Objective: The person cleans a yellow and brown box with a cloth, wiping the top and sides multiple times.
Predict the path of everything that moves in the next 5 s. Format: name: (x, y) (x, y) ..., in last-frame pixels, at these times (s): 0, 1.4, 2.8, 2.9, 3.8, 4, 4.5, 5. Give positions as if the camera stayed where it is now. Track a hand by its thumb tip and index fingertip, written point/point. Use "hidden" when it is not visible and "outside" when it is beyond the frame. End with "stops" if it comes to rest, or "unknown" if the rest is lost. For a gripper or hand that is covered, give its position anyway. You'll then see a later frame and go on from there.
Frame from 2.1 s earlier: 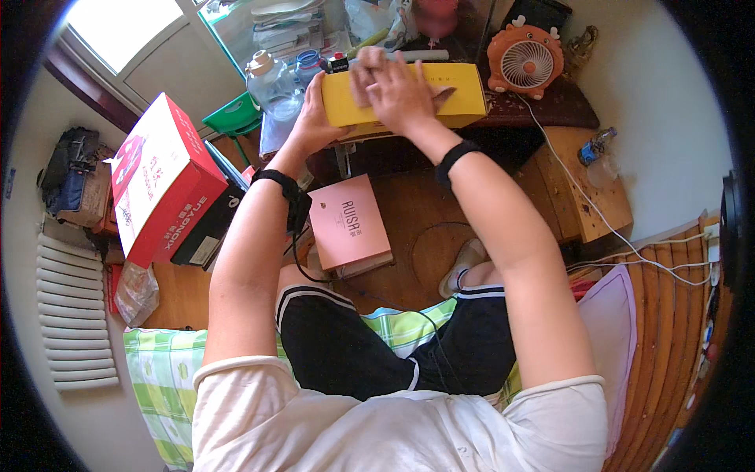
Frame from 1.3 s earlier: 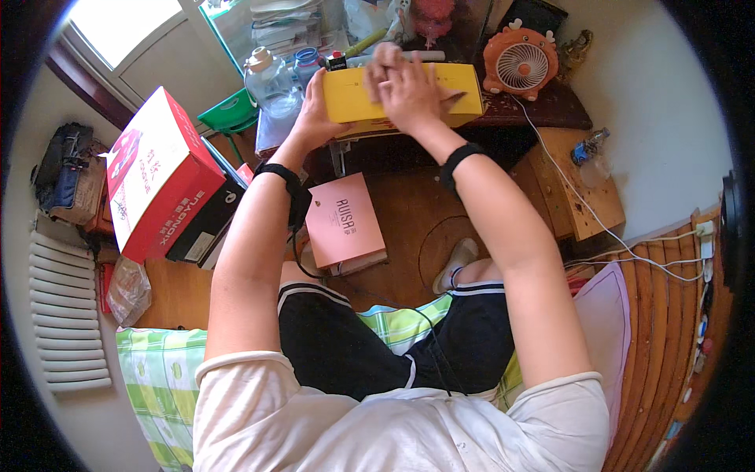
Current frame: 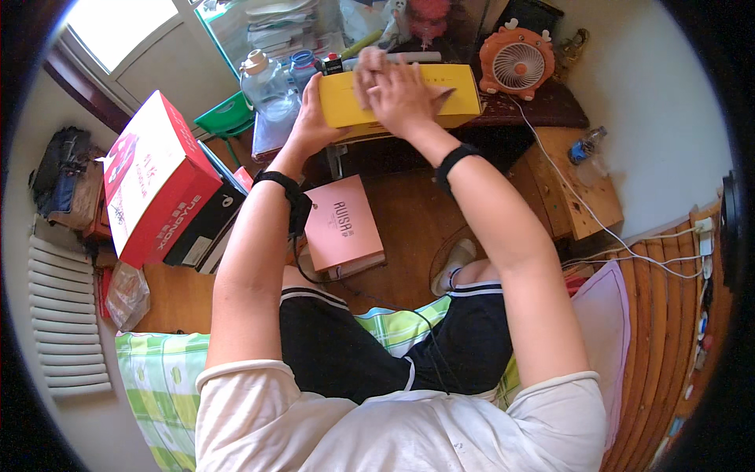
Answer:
yellow and brown cardboard box: (401, 98) (406, 96) (404, 94) (412, 94) (398, 100) (405, 101) (409, 98) (414, 88)
pinkish-brown cloth: (376, 73) (322, 81) (323, 73) (341, 68) (446, 61) (443, 61) (478, 69) (467, 59)
left hand: (349, 125)/(317, 72) (343, 125)/(319, 73) (348, 117)/(305, 61) (353, 117)/(312, 61) (383, 124)/(379, 65) (408, 122)/(422, 68) (405, 123)/(422, 67) (397, 122)/(391, 57)
right hand: (368, 91)/(375, 63) (322, 110)/(319, 76) (322, 91)/(324, 69) (337, 82)/(343, 61) (442, 75)/(452, 63) (439, 73)/(449, 62) (483, 63)/(479, 70) (467, 120)/(464, 48)

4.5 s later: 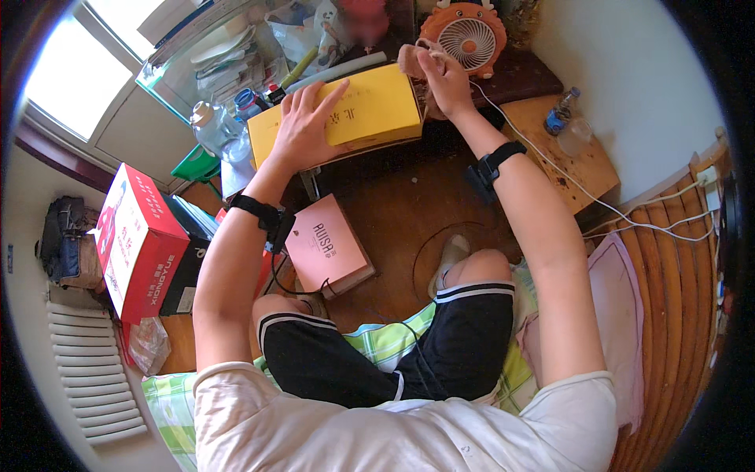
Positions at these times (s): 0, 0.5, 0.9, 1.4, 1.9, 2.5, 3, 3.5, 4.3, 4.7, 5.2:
yellow and brown cardboard box: (344, 116) (341, 106) (308, 108) (326, 129) (324, 125) (311, 122) (303, 122) (318, 124) (315, 108) (328, 103) (318, 100)
pinkish-brown cloth: (415, 64) (390, 59) (322, 62) (280, 102) (276, 99) (270, 105) (268, 97) (290, 109) (307, 69) (267, 84) (319, 45)
left hand: (348, 142)/(347, 81) (337, 143)/(308, 83) (310, 151)/(257, 102) (323, 166)/(284, 125) (318, 163)/(275, 122) (310, 152)/(258, 119) (301, 144)/(229, 101) (299, 155)/(260, 103) (294, 142)/(253, 81) (290, 140)/(254, 81) (284, 135)/(249, 75)
right hand: (415, 56)/(419, 63) (405, 125)/(384, 48) (347, 122)/(319, 48) (320, 139)/(283, 96) (321, 137)/(277, 92) (319, 136)/(264, 96) (308, 138)/(268, 89) (323, 152)/(284, 97) (313, 86)/(325, 79) (274, 96)/(274, 89) (332, 55)/(332, 49)

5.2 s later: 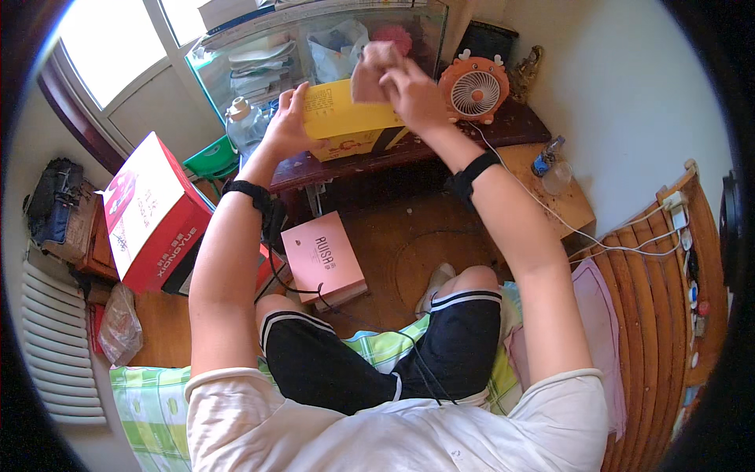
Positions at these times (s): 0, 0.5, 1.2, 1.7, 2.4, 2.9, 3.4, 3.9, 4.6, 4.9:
yellow and brown cardboard box: (360, 118) (373, 117) (363, 120) (364, 123) (351, 131) (365, 126) (361, 120) stops
pinkish-brown cloth: (375, 72) (308, 95) (344, 95) (353, 103) (341, 100) (315, 97) (392, 75) (312, 95) (338, 83) (381, 74)
left hand: (324, 142)/(305, 81) (329, 136)/(305, 76) (336, 145)/(310, 84) (337, 138)/(316, 83) (324, 142)/(309, 82) (328, 137)/(316, 83) (333, 134)/(315, 77) (330, 134)/(301, 79) (333, 136)/(298, 82) (339, 137)/(305, 81)
right hand: (385, 83)/(384, 78) (308, 113)/(309, 92) (348, 106)/(354, 82) (365, 119)/(360, 95) (350, 113)/(349, 88) (319, 114)/(324, 104) (389, 85)/(403, 70) (322, 113)/(321, 103) (342, 97)/(348, 92) (382, 86)/(390, 67)

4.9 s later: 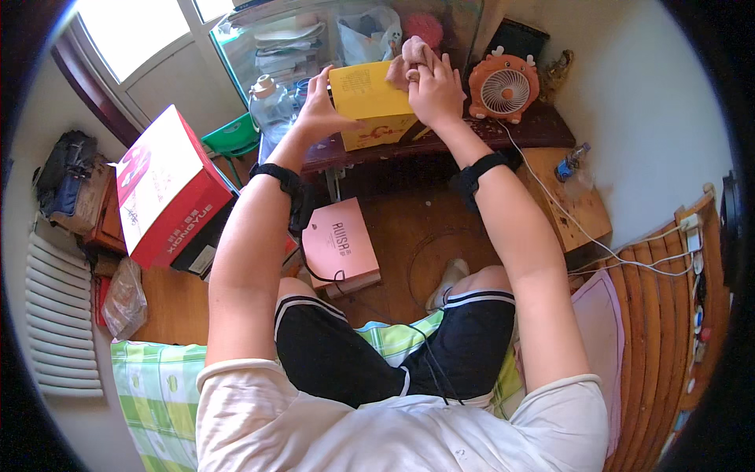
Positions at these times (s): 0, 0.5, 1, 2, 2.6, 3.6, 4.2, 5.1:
yellow and brown cardboard box: (385, 104) (396, 105) (380, 105) (371, 106) (387, 116) (390, 121) stops
pinkish-brown cloth: (409, 61) (341, 84) (400, 65) (415, 81) (359, 91) (389, 91) (369, 96) (442, 85)
left hand: (362, 122)/(330, 62) (356, 122)/(346, 68) (355, 122)/(326, 64) (341, 127)/(319, 71) (335, 157)/(300, 113) (353, 155)/(325, 107) (355, 143)/(325, 91) (352, 143)/(327, 91)
right hand: (410, 74)/(419, 55) (355, 107)/(348, 90) (403, 84)/(408, 76) (416, 120)/(412, 72) (372, 126)/(355, 59) (390, 108)/(393, 96) (367, 104)/(375, 83) (443, 100)/(441, 83)

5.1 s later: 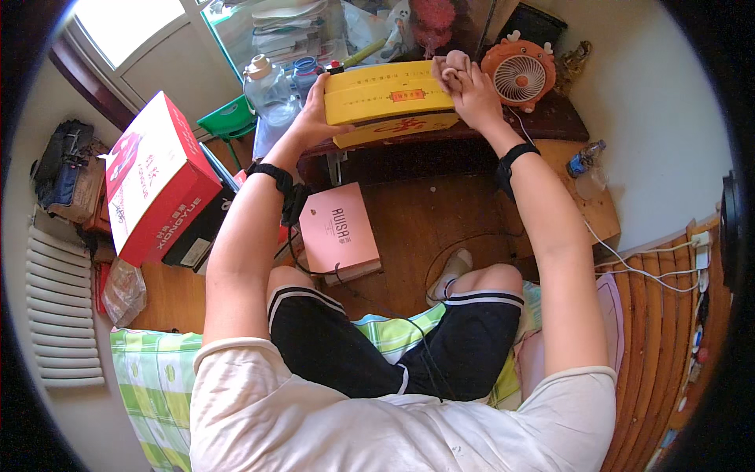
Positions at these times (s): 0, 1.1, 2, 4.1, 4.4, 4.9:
pinkish-brown cloth: (451, 70) (380, 89) (457, 86) (344, 91) (433, 80) (373, 83)
left hand: (352, 129)/(325, 73) (347, 133)/(331, 72) (345, 135)/(330, 76) (345, 131)/(345, 90) (346, 132)/(329, 78) (342, 132)/(324, 80)
right hand: (451, 85)/(449, 67) (384, 105)/(386, 77) (450, 100)/(448, 82) (341, 114)/(328, 100) (434, 101)/(433, 79) (376, 99)/(380, 75)

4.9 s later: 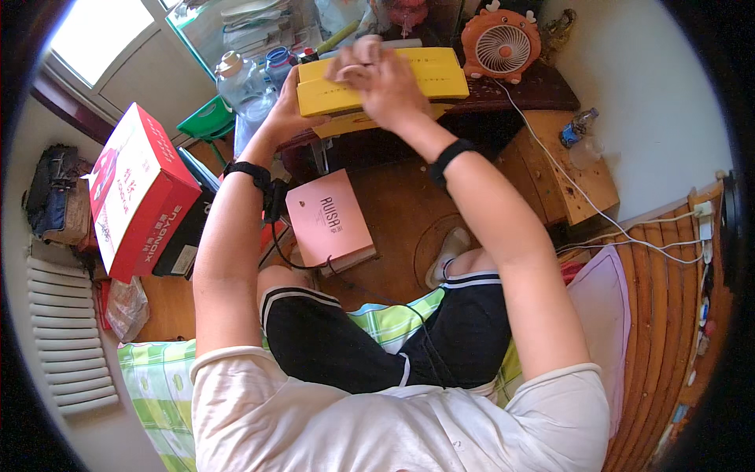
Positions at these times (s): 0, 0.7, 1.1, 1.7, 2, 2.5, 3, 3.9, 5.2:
yellow and brown cardboard box: (380, 91) (386, 94) (381, 93) (389, 95) (394, 93) (389, 62) (374, 68) (381, 82) (372, 74)
pinkish-brown cloth: (355, 63) (378, 61) (443, 56) (434, 55) (445, 66) (459, 42) (391, 20) (345, 47) (399, 26)
left hand: (327, 117)/(304, 65) (329, 121)/(311, 67) (329, 119)/(306, 63) (389, 107)/(396, 43) (395, 104)/(400, 46) (386, 86)/(362, 21) (360, 95)/(323, 33) (357, 97)/(304, 36) (353, 90)/(319, 35)
right hand: (360, 79)/(362, 54) (375, 82)/(369, 65) (445, 78)/(452, 55) (438, 77)/(444, 50) (454, 68)/(450, 65) (443, 70)/(446, 33) (404, 63)/(391, 5) (360, 74)/(356, 27) (402, 52)/(410, 16)

